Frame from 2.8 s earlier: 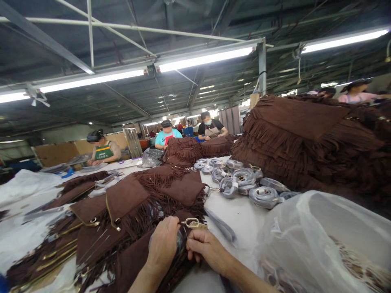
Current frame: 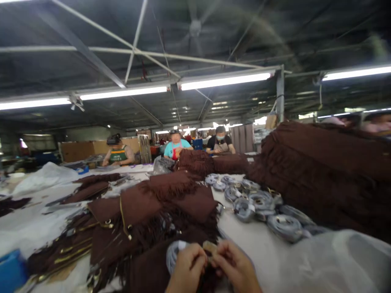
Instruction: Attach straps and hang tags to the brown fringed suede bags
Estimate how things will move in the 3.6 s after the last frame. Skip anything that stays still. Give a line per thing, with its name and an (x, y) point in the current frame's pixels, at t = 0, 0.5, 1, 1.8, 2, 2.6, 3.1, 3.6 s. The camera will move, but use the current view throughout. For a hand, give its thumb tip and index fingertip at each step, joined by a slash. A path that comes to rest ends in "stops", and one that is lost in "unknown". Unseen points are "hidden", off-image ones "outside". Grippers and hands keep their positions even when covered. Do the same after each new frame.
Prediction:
coiled strap in grey wrap: (177, 255) (177, 259) (178, 259) (182, 268) (196, 262) (208, 276) outside (190, 291)
brown fringed suede bag: (156, 269) (159, 280) (160, 282) outside outside (175, 268) (176, 264) (177, 270)
left hand: (203, 259)/(207, 271) (206, 261)/(208, 275) (205, 264)/(207, 278) (170, 253)/(173, 251) (184, 245)/(187, 242) (160, 278)/(162, 290) (160, 261)/(161, 271) (158, 292)/(166, 284)
right hand: (211, 255)/(215, 266) (216, 265)/(216, 269) (220, 268)/(216, 274) (225, 250)/(219, 251) (216, 269)/(212, 235) outside/(220, 278) outside outside

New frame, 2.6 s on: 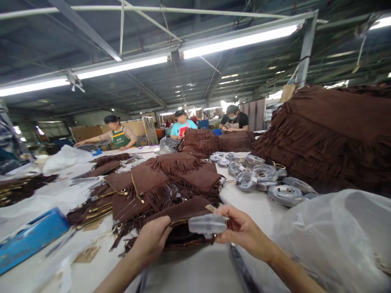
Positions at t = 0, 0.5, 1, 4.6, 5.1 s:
coiled strap in grey wrap: (206, 225) (193, 248) (193, 236) hidden hidden
left hand: (168, 228)/(171, 236) (167, 216)/(168, 223) (167, 237)/(173, 231) (174, 253)/(180, 247) (146, 221)/(147, 215)
right hand: (218, 239)/(217, 226) (202, 267)/(204, 256) (207, 245)/(199, 244) unknown

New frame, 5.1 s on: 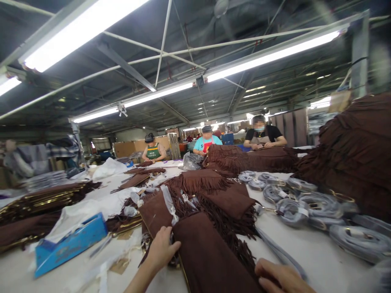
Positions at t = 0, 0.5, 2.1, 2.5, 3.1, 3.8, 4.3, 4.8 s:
brown fringed suede bag: (208, 256) hidden (224, 233) stops

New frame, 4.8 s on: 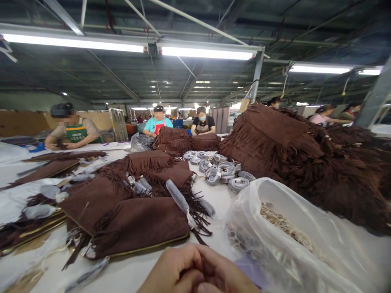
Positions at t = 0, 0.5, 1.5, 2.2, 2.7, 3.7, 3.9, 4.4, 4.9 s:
brown paper hang tag with string: (244, 257) (201, 256) (200, 254) (200, 251) (200, 253) (197, 233) (199, 234) (200, 218) (194, 205)
left hand: (194, 277)/(196, 279) (190, 232)/(193, 231) (181, 218)/(189, 215) (185, 215)/(192, 217) (184, 220)/(187, 225) (191, 218)/(190, 227) (189, 218)/(189, 224) (180, 216)/(178, 218) (184, 212)/(186, 204)

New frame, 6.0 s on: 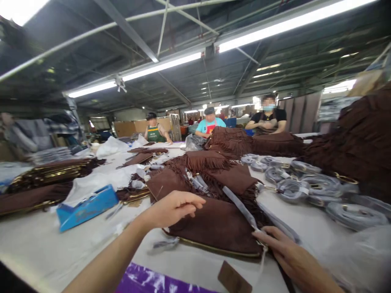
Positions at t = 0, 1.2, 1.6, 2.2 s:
brown fringed suede bag: (215, 226) (189, 205) stops
small clear plastic sleeve: hidden hidden (143, 199) (151, 202)
left hand: (193, 208)/(204, 206) (144, 212)/(146, 210) (140, 204)/(143, 201) (144, 206)/(148, 204)

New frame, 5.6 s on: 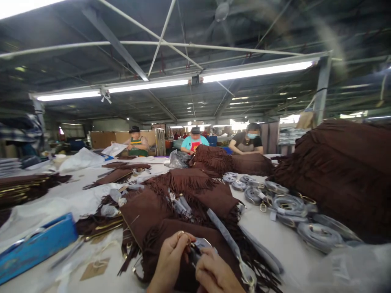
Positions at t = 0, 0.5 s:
small clear plastic sleeve: (202, 245) (208, 277)
left hand: (189, 234)/(195, 245) (200, 242)/(200, 262)
right hand: (200, 274)/(199, 283) (208, 255)/(213, 267)

